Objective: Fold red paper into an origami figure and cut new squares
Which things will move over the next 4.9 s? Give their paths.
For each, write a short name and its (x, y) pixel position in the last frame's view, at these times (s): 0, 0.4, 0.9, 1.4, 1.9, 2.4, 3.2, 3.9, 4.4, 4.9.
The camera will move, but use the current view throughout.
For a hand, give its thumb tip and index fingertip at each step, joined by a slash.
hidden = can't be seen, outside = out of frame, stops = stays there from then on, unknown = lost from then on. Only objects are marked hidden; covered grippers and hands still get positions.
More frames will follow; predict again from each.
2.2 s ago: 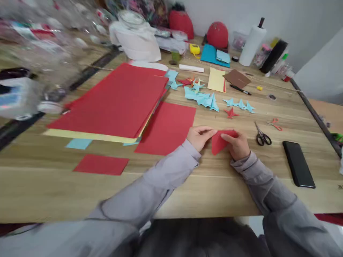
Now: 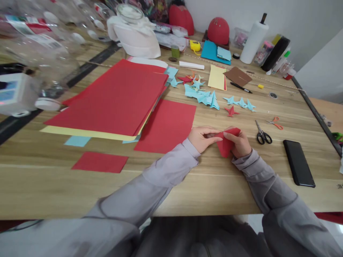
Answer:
left hand: (224, 138)/(222, 133) (224, 136)/(220, 133) (224, 134)/(220, 131) (224, 134)/(220, 132) (225, 133)/(220, 133) (223, 131)/(219, 134) (225, 134)/(221, 134) (224, 132)/(221, 134) (224, 132)/(221, 134) (223, 129)/(220, 136)

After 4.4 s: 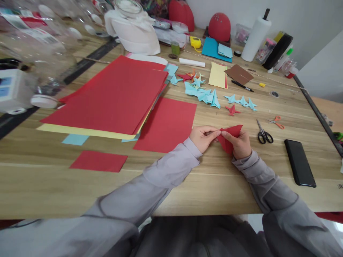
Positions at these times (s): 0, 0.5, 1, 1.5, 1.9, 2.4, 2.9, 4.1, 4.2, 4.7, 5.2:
right hand: (221, 132)/(222, 133) (223, 130)/(225, 132) (223, 131)/(225, 132) (224, 130)/(227, 131) (223, 132)/(225, 133) (221, 134)/(224, 135) (221, 133)/(223, 134) (224, 129)/(227, 139) (224, 130)/(226, 139) (228, 125)/(225, 138) (223, 130)/(226, 138)

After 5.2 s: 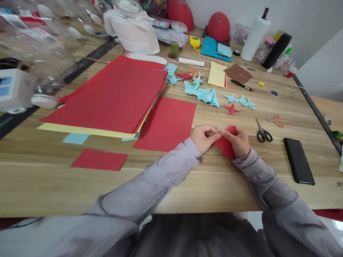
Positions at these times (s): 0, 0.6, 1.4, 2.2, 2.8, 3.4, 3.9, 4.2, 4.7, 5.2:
small folded red origami paper: (226, 142) (224, 135) (226, 135) (228, 135) (229, 133) (225, 124) (225, 125) (225, 127) (222, 129) (220, 123)
left hand: (224, 135)/(218, 138) (222, 129)/(216, 131) (224, 133)/(219, 128) (225, 134)/(222, 126) (223, 129)/(219, 124) (223, 127)/(217, 132) (224, 130)/(216, 136) (224, 134)/(215, 139) (221, 138)/(219, 146) (221, 136)/(220, 141)
right hand: (222, 128)/(225, 136) (219, 132)/(219, 134) (220, 131)/(219, 132) (223, 130)/(225, 134) (230, 123)/(225, 128) (221, 132)/(222, 130) (222, 134)/(224, 132) (219, 136)/(223, 131) (218, 139)/(221, 132) (225, 133)/(226, 125)

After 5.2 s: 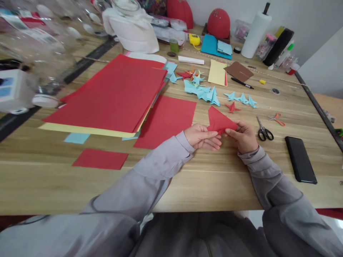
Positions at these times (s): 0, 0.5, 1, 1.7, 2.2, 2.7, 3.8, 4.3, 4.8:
left hand: (221, 134)/(220, 139) (225, 138)/(222, 140) (227, 138)/(223, 137) (228, 136)/(218, 136) (228, 135)/(219, 133) (226, 135)/(220, 137) (228, 138)/(221, 139) stops
right hand: (225, 131)/(226, 123) (224, 132)/(225, 124) (221, 131)/(225, 121) (216, 136)/(221, 131) (219, 133)/(222, 133) (223, 128)/(225, 134) (220, 133)/(223, 136) (221, 131)/(222, 135) (222, 129)/(223, 135)

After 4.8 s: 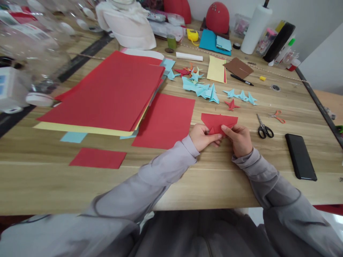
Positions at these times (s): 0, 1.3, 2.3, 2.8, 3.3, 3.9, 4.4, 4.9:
left hand: (227, 137)/(222, 137) (229, 137)/(221, 139) (227, 132)/(222, 131) (227, 136)/(221, 137) (230, 137)/(223, 138) (226, 132)/(219, 135) (232, 139)/(222, 142) (224, 130)/(217, 133)

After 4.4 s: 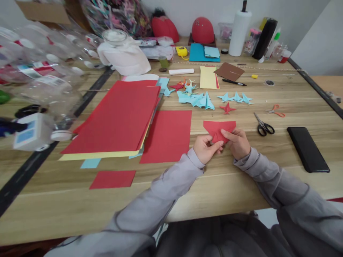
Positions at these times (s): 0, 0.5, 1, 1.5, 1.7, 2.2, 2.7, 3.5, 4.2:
left hand: (229, 142)/(222, 146) (221, 135)/(216, 138) (216, 131)/(211, 139) (218, 130)/(209, 140) (218, 130)/(210, 141) (217, 130)/(212, 135) (219, 132)/(214, 137) (226, 141)/(220, 143) (224, 137)/(217, 143)
right hand: (221, 130)/(221, 139) (220, 132)/(218, 136) (214, 137)/(219, 145) (213, 140)/(216, 145) (214, 141)/(218, 146) (212, 141)/(215, 146) (219, 133)/(218, 139) (225, 126)/(222, 139) (218, 132)/(222, 141)

